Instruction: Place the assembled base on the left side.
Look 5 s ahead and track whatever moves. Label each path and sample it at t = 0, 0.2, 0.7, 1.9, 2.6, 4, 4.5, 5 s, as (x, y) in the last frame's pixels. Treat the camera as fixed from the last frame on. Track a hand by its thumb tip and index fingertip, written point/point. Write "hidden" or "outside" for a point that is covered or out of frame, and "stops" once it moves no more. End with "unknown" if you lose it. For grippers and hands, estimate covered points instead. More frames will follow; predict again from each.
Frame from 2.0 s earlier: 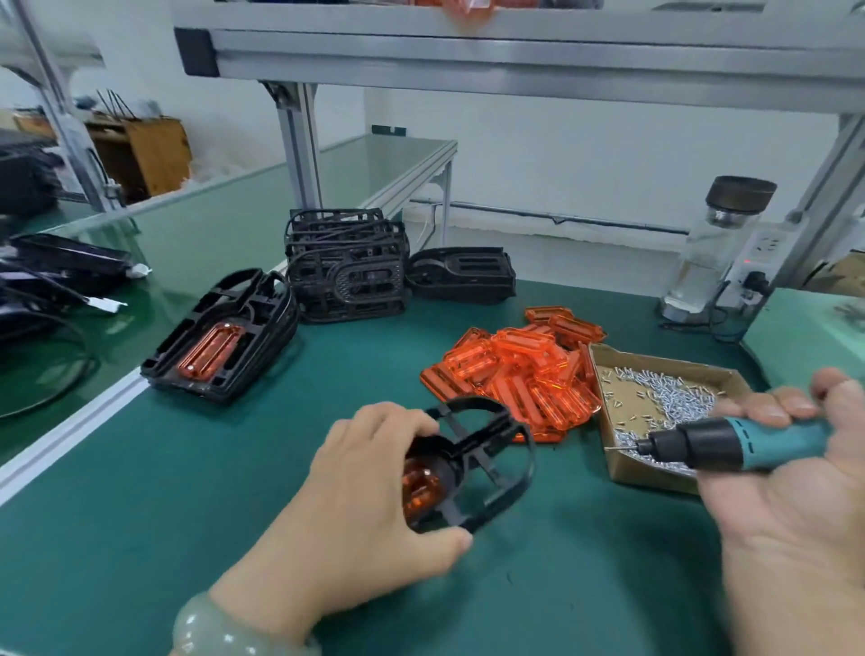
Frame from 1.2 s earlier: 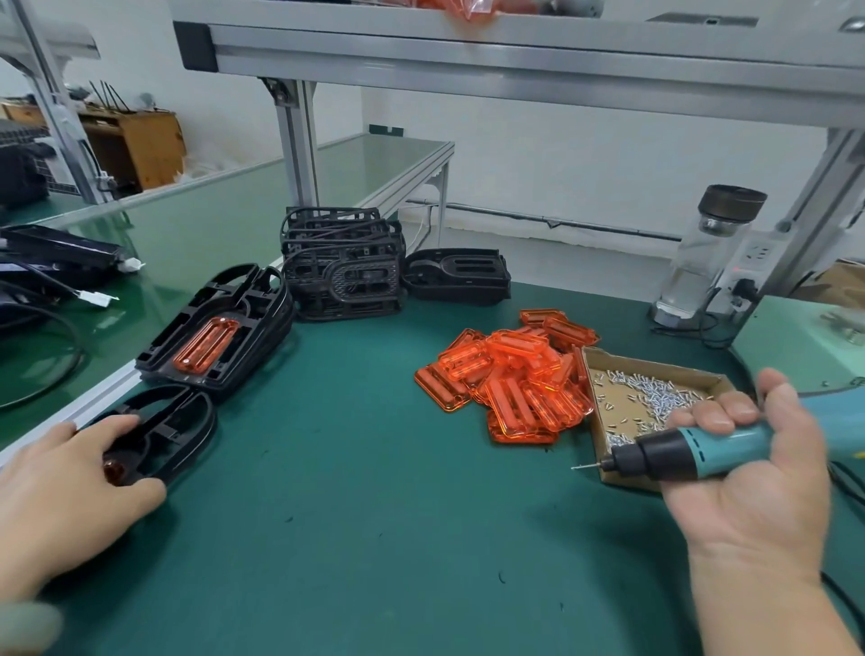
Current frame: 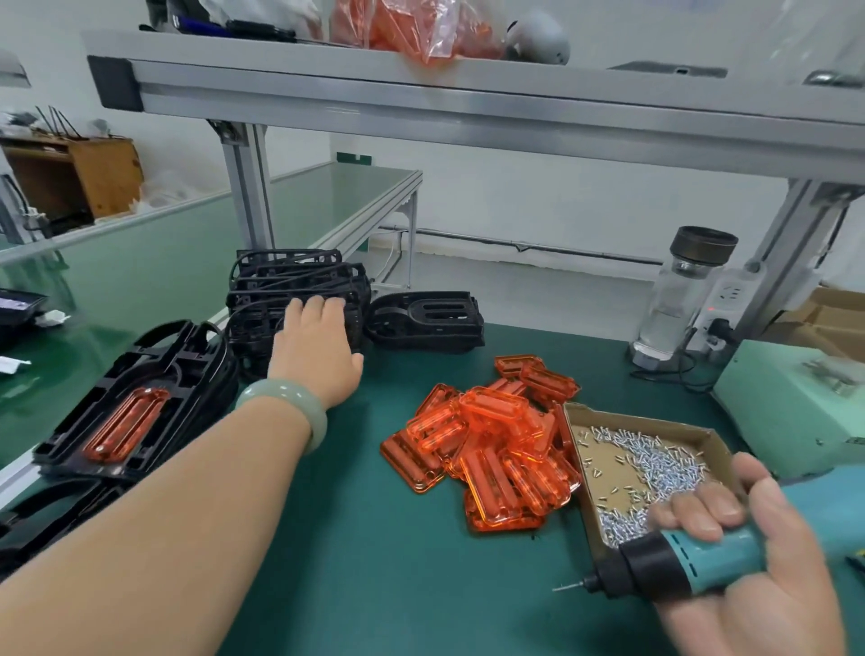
black plastic base: (277, 329) (277, 329) (288, 321) (320, 446) (403, 532) outside stops
orange reflector: hidden hidden hidden hidden hidden hidden (496, 413) (498, 461)
teal electric screwdriver: (777, 538) (766, 529) (767, 530) (787, 541) (835, 553) (803, 539) (798, 532) (787, 533)
left hand: (358, 350)/(334, 295) (346, 339)/(321, 278) (317, 331)/(324, 279) (311, 384)/(312, 404) (340, 439)/(375, 429) (502, 416)/(506, 369) (505, 411)/(504, 408) (478, 444)/(538, 462)
right hand: (757, 474)/(752, 466) (750, 468)/(742, 461) (744, 472)/(736, 463) (765, 478)/(755, 477) (836, 494)/(810, 484) (791, 481)/(765, 467) (786, 479)/(761, 465) (775, 481)/(754, 468)

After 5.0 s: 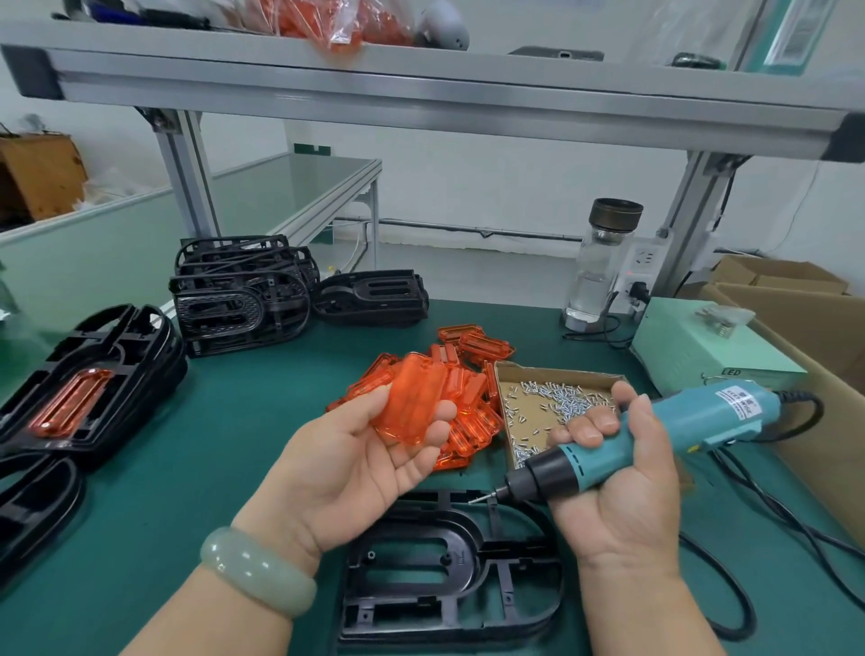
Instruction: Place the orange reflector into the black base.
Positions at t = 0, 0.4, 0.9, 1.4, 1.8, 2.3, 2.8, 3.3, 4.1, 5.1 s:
orange reflector: (411, 399) (425, 416) (436, 431) (426, 434) (400, 445) (399, 484) (414, 560) (413, 557) (432, 553) (432, 559)
left hand: (394, 387)/(444, 397) (432, 431)/(431, 382) (450, 460)/(452, 382) (433, 458)/(447, 403) (386, 454)/(392, 414) (402, 454)/(428, 445) (444, 518)/(458, 504) (423, 534)/(430, 523) (460, 502)/(455, 507) (556, 433)/(544, 453)

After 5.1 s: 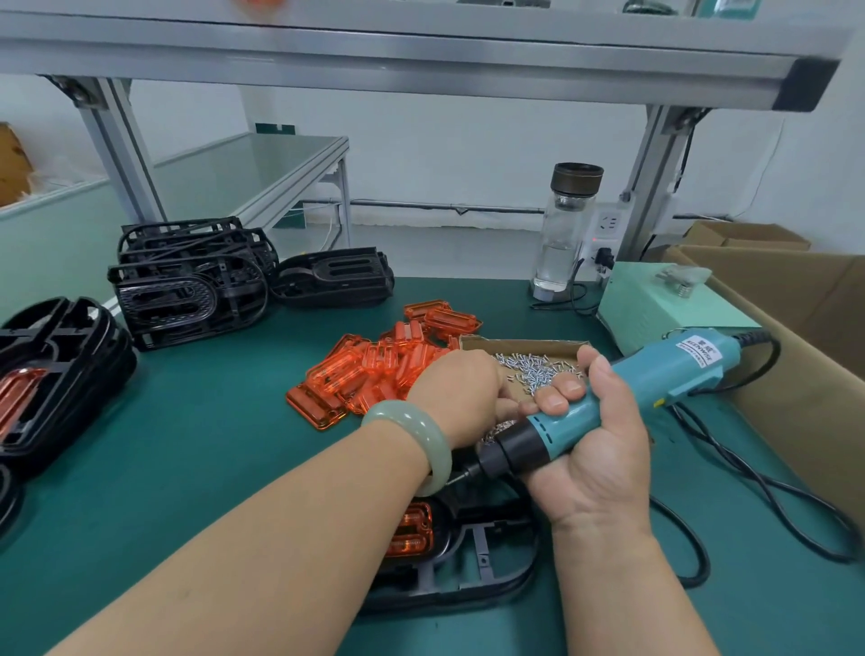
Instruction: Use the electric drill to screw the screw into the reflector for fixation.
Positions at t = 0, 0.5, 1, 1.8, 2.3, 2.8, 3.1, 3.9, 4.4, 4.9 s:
teal electric screwdriver: (611, 398) (611, 401) (603, 403) (596, 412) (595, 409) (598, 406) (598, 406) (622, 397) (585, 385) (573, 374)
small silver screw: hidden hidden hidden (420, 450) (429, 452) (426, 454) (432, 458) (458, 472) (434, 509) (437, 515)
left hand: (519, 402)/(506, 422) (472, 357)/(484, 350) (341, 404)/(332, 384) (393, 459)/(412, 455) (409, 465)/(421, 470) (404, 455)/(416, 476) (410, 457)/(420, 483) (402, 514)/(407, 510) (410, 515)/(418, 510) (408, 514)/(415, 514)
right hand: (590, 357)/(585, 351) (595, 358)/(588, 352) (586, 357)/(580, 357) (594, 363)/(584, 367) (584, 361)/(579, 368) (572, 357)/(572, 365) (571, 361)/(573, 362) (593, 349)/(598, 369) (531, 349)/(541, 360) (514, 361)/(520, 353)

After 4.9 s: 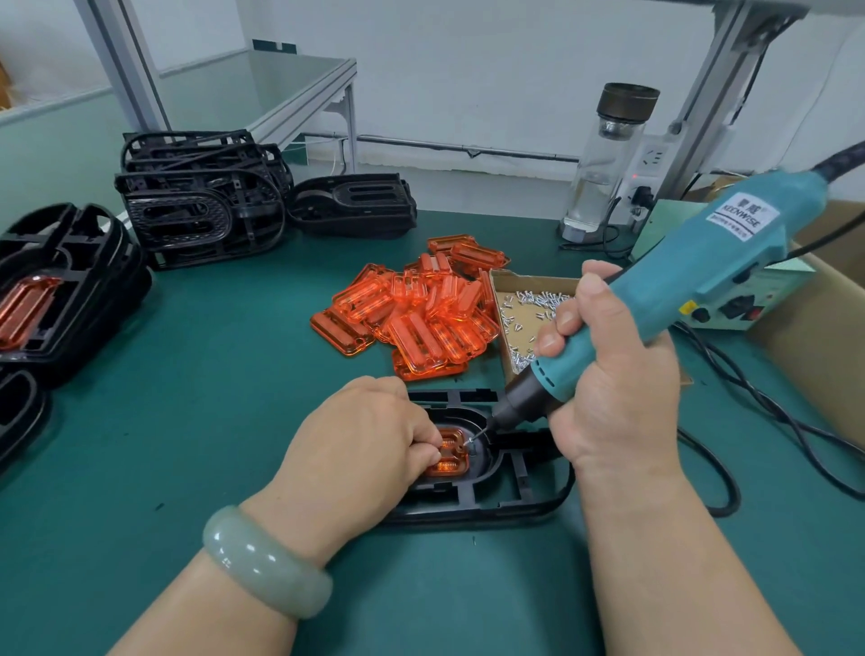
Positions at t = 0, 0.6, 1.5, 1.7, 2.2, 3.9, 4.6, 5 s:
teal electric screwdriver: (642, 298) (619, 273) (615, 264) (615, 268) (617, 278) (669, 302) (672, 303) (670, 312)
left hand: (445, 437)/(451, 438) (446, 435)/(451, 429) (446, 432)/(451, 427) (446, 433)/(451, 427) (447, 430)/(449, 430) (538, 327)/(535, 340) (525, 268)/(531, 281) (436, 298)/(437, 287)
right hand: (576, 282)/(581, 275) (529, 280)/(537, 262) (512, 295)/(526, 271) (516, 291)/(534, 238) (531, 290)/(545, 269) (618, 286)/(614, 264) (624, 277)/(620, 259) (631, 281)/(629, 270)

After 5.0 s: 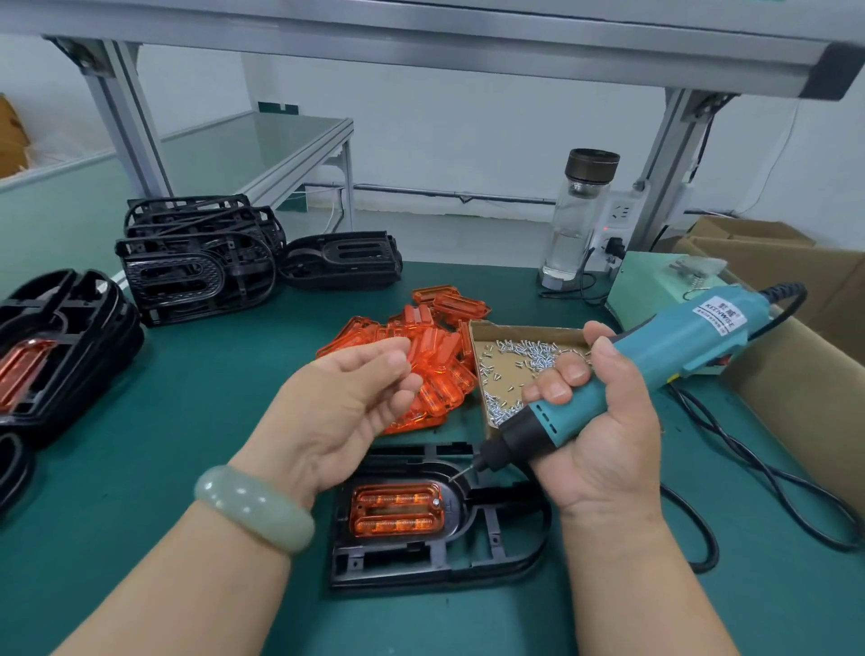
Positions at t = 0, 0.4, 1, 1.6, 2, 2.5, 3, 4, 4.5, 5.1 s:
teal electric screwdriver: (624, 371) (619, 378) (616, 384) (617, 396) stops
small silver screw: hidden hidden hidden (409, 436) (414, 443) (419, 449) (426, 449) (421, 447) (422, 444) (418, 452)
left hand: (409, 358)/(411, 347) (374, 421)/(390, 403) (386, 435)/(395, 422) (399, 444)/(414, 436) (405, 449)/(424, 448) (416, 453)/(436, 456) (418, 457)/(434, 459) (422, 438)/(439, 450) (416, 445)/(430, 446) (429, 471)/(439, 443)
right hand: (587, 342)/(586, 331) (594, 347)/(588, 334) (591, 349)/(590, 342) (593, 348)/(598, 350) (598, 349)/(598, 353) (598, 346)/(599, 356) (593, 346)/(590, 356) (590, 344)/(592, 351) stops

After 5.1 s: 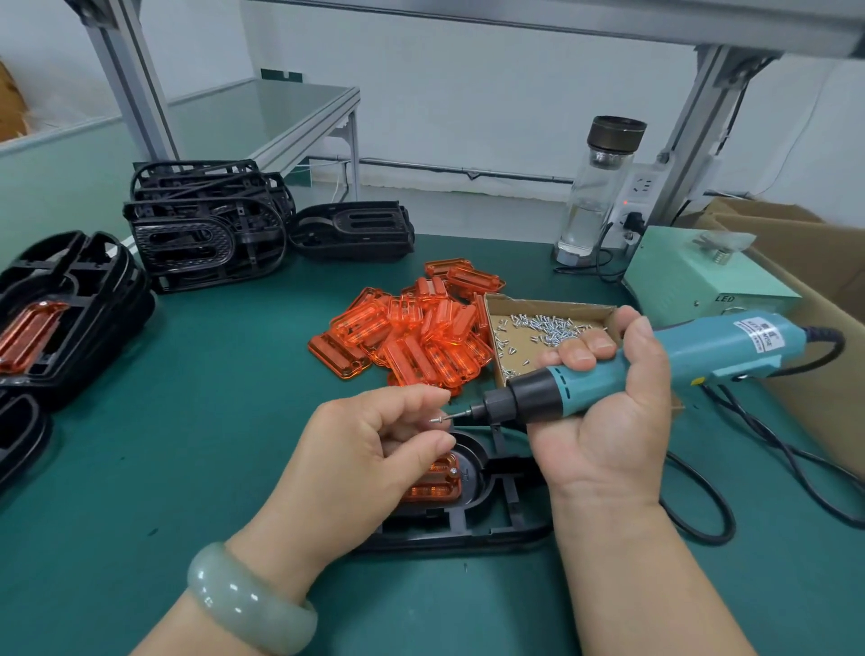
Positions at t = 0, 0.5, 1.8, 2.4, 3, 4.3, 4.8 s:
black plastic base: (457, 486) (457, 486) (485, 497) stops
orange reflector: (430, 480) (430, 480) (448, 490) stops
teal electric screwdriver: (643, 367) (642, 359) (592, 336) (571, 316) (526, 291) (558, 316) (566, 325)
small silver screw: (454, 471) (454, 471) (490, 483) hidden hidden hidden hidden
small silver screw: (438, 419) (436, 431) (426, 475) (423, 474) (417, 477) stops
left hand: (450, 438)/(463, 408) (390, 496)/(397, 445) (431, 504)/(432, 452) (433, 505)/(434, 456) (436, 502)/(435, 460) (436, 498)/(431, 447) (438, 498)/(436, 446)
right hand: (626, 316)/(624, 317) (607, 310)/(614, 319) (524, 321)/(532, 310) (478, 323)/(494, 303) (437, 329)/(441, 302) (457, 349)/(466, 309) (466, 357)/(470, 318)

